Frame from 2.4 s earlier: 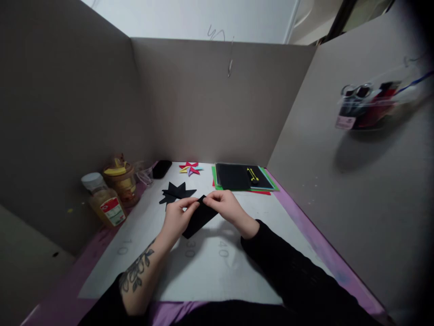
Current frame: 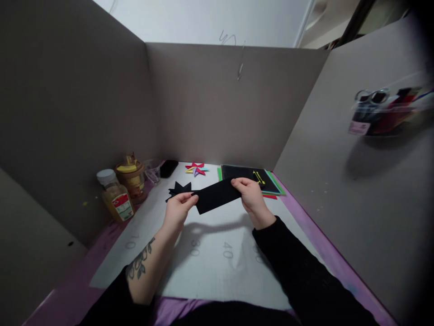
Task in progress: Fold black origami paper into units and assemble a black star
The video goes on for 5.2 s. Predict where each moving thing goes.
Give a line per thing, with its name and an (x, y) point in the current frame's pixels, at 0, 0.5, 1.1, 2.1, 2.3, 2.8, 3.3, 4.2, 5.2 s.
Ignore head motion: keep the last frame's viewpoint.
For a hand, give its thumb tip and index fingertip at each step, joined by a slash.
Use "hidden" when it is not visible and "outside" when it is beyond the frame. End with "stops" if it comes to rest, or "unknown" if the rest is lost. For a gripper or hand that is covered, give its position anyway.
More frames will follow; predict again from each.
black origami paper sheet: (218, 196) (219, 195) (220, 196) (216, 182) (205, 180) (213, 208) stops
left hand: (198, 196)/(195, 194) (198, 196)/(195, 192) (199, 197)/(197, 191) (198, 195)/(194, 194) (193, 193)/(190, 193) (199, 208)/(197, 210) (196, 208)/(196, 207) (200, 215)/(203, 211) (206, 223)/(208, 211)
right hand: (232, 181)/(232, 184) (232, 181)/(232, 184) (231, 181)/(231, 183) (208, 199)/(210, 203) (217, 192)/(219, 198) (204, 229)/(200, 209) (212, 238)/(205, 220) (204, 254)/(198, 226) (206, 242)/(206, 219)

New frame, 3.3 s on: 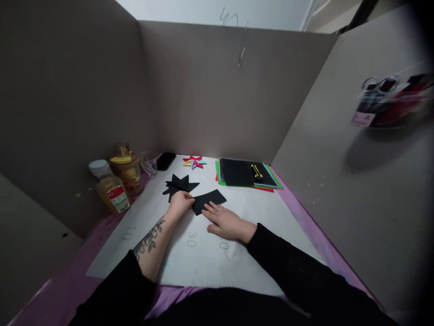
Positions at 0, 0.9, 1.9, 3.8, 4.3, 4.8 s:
left hand: (193, 201)/(193, 200) (197, 207)/(200, 203) (203, 216)/(205, 203) unknown
right hand: (208, 229)/(202, 212) (200, 245)/(195, 218) (203, 234)/(203, 212) (225, 207)/(225, 197) (225, 207)/(225, 197) (220, 212)/(217, 199)

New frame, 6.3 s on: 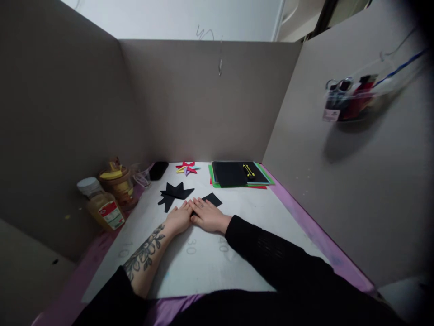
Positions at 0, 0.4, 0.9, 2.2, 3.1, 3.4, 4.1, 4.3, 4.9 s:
black origami paper sheet: (207, 201) (204, 204) (208, 201) (199, 206) (204, 206) (204, 205) (206, 204) (204, 207) (203, 209)
left hand: (194, 217)/(196, 203) (196, 216)/(196, 204) (211, 211)/(207, 198) (191, 216)/(191, 203) (198, 215)/(197, 203) (193, 219)/(193, 205) (214, 209)/(211, 197) (197, 214)/(197, 201) (191, 216)/(194, 204)
right hand: (190, 216)/(189, 200) (219, 197)/(217, 188) (229, 215)/(220, 202) (199, 213)/(199, 198) (218, 205)/(214, 196) (195, 216)/(191, 202) (221, 203)/(217, 195) (221, 203)/(217, 194) (216, 217)/(214, 206)

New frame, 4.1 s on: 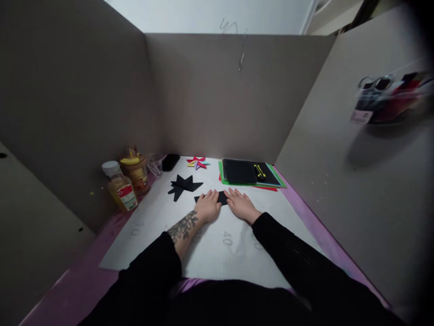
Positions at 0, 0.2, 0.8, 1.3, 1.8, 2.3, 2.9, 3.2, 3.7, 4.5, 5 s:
black origami paper sheet: (216, 197) (213, 201) (212, 201) (213, 199) (213, 200) (217, 202) (221, 209) (216, 208) (216, 201) (221, 198) (222, 197)
left hand: (221, 205)/(220, 194) (205, 208)/(205, 196) (198, 209)/(202, 199) (201, 208)/(200, 194) (201, 210)/(201, 194) (200, 206)/(205, 191) (213, 214)/(218, 209) (210, 211)/(212, 211) (207, 207)/(206, 210) (212, 212)/(211, 193) (217, 204)/(215, 192)
right hand: (229, 201)/(225, 192) (228, 201)/(225, 192) (223, 214)/(222, 203) (226, 209)/(227, 190) (228, 206)/(226, 189) (228, 208)/(229, 187) (224, 209)/(218, 211) (223, 210)/(216, 205) (222, 212)/(214, 201) (225, 210)/(221, 211) (223, 211)/(219, 209)

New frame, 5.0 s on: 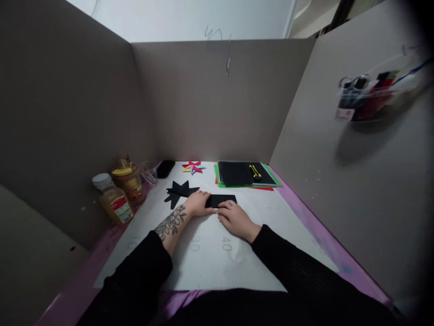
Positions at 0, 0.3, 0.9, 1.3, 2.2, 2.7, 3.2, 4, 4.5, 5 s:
black origami paper sheet: (219, 200) (221, 198) (207, 202) (210, 207) (207, 210) stops
left hand: (215, 208)/(211, 196) (217, 204)/(211, 201) (195, 202)/(195, 195) (209, 219)/(212, 207) (201, 229)/(208, 221) (198, 230)/(210, 227) (200, 234)/(211, 233) (207, 232)/(209, 236) (200, 234)/(210, 234) (210, 233)/(214, 222)
right hand: (220, 215)/(216, 213) (221, 215)/(215, 209) (216, 217)/(206, 214) (217, 236)/(207, 221) (229, 202)/(215, 193) (226, 216)/(217, 218) (216, 206)/(217, 210) (223, 220)/(220, 220) (212, 208)/(215, 212) (212, 207)/(213, 210)

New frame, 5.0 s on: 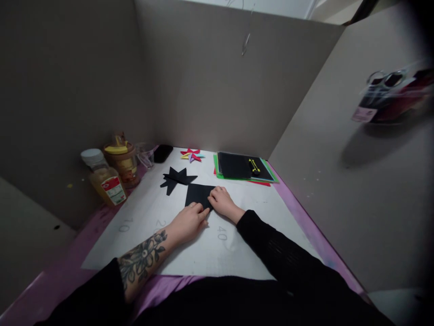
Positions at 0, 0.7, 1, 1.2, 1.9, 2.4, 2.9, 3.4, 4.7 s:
left hand: (207, 222)/(211, 211) (207, 223)/(208, 215) (207, 223)/(208, 216) (207, 223)/(209, 216) (191, 210)/(203, 208) (196, 217)/(208, 217) (200, 221)/(210, 219) (200, 221)/(208, 217) (198, 221)/(209, 221)
right hand: (209, 197)/(210, 199) (209, 196)/(209, 198) (209, 196)/(210, 198) (209, 196)/(210, 198) (216, 204)/(205, 205) (216, 204)/(205, 205) (215, 203)/(205, 204) (215, 203)/(205, 203) (227, 204)/(220, 200)

